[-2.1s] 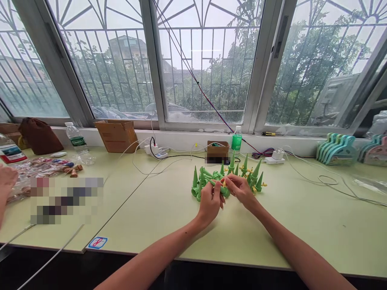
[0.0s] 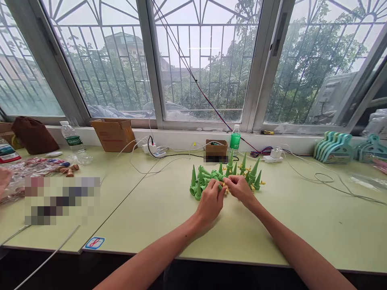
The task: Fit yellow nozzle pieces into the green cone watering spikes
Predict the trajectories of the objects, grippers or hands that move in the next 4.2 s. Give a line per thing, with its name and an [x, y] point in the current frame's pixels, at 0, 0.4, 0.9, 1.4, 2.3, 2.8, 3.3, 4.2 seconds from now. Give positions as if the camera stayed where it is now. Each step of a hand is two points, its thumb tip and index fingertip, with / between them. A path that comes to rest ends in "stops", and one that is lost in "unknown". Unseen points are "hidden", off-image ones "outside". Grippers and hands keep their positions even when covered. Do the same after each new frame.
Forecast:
green cone watering spike: [219, 184] [219, 184] [220, 183] [227, 185] [221, 180] [223, 177] [222, 182] [222, 177]
small yellow nozzle piece: [223, 183] [224, 183] [227, 179] stops
left hand: [224, 187]/[225, 191] [224, 187]/[226, 189] [225, 187]/[225, 182] [220, 181]/[221, 195] [223, 185]/[223, 193] [222, 182]/[221, 185] [218, 180]/[221, 191] [226, 185]/[224, 181]
right hand: [223, 178]/[233, 187] [223, 177]/[232, 186] [226, 174]/[232, 184] stops

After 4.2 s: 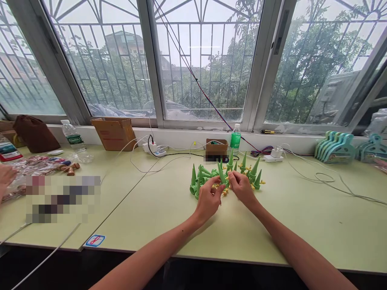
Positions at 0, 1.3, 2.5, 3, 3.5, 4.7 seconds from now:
green cone watering spike: [222, 176] [226, 182] [228, 187] [224, 182] stops
left hand: [226, 185]/[224, 180] [221, 181]/[224, 197] [228, 187]/[227, 189] [225, 186]/[225, 190] [218, 178]/[223, 194] [228, 186]/[230, 184]

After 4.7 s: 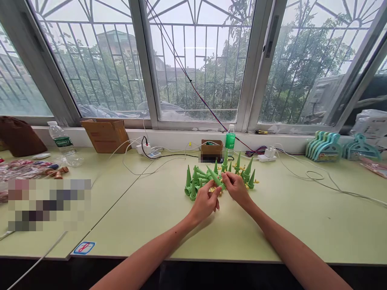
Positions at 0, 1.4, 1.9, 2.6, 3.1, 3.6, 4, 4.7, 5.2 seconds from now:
green cone watering spike: [217, 180] [217, 182] [218, 181] [220, 185] [220, 187] [216, 180] [219, 177] [219, 184] [218, 182]
left hand: [222, 187]/[224, 184] [216, 188]/[222, 178] [217, 186]/[219, 176] [220, 183]/[217, 193] [222, 187]/[219, 191] [219, 185]/[219, 190] [219, 183]/[217, 183] [216, 181]/[221, 195] [221, 184]/[221, 195]

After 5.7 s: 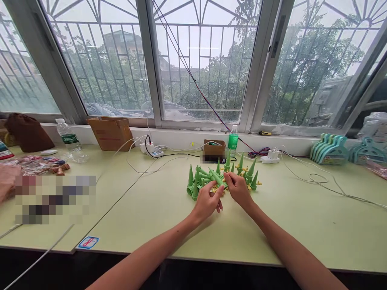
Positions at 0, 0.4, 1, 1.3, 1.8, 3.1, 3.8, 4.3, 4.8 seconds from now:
green cone watering spike: [218, 179] [218, 179] [219, 179] [218, 181] [218, 182] [221, 181] [221, 186] [223, 188] [219, 181]
left hand: [225, 186]/[224, 186] [226, 189]/[223, 184] [222, 190]/[222, 184] [221, 191]/[222, 185] [219, 191]/[222, 186] [218, 187]/[219, 180] [220, 184]/[220, 198] [224, 188]/[222, 195] [222, 188]/[221, 194]

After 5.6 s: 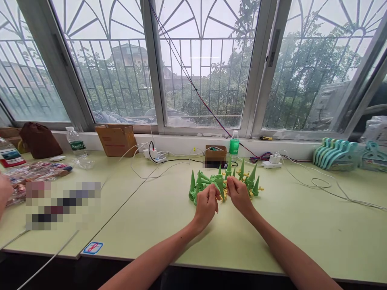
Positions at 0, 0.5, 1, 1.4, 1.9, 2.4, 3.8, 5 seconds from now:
left hand: [217, 186]/[219, 196] [209, 181]/[223, 204] [216, 185]/[229, 201] [220, 188]/[224, 199] [226, 195]/[227, 187] [227, 196]/[225, 186] [222, 195]/[224, 182] [221, 187]/[222, 199]

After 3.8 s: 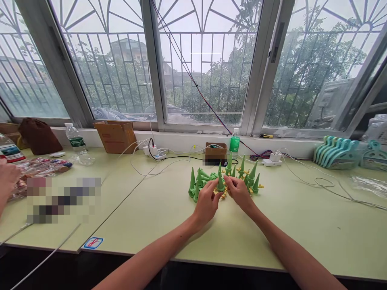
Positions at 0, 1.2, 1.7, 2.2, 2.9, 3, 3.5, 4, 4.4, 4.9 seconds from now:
green cone watering spike: [220, 181] [222, 187] [224, 189] [221, 183] [218, 180] [218, 180] [218, 181] stops
left hand: [222, 192]/[224, 179] [220, 184]/[221, 196] [225, 189]/[223, 191] [222, 189]/[222, 190] [222, 186]/[217, 175] [223, 186]/[216, 174] [223, 186]/[217, 176] stops

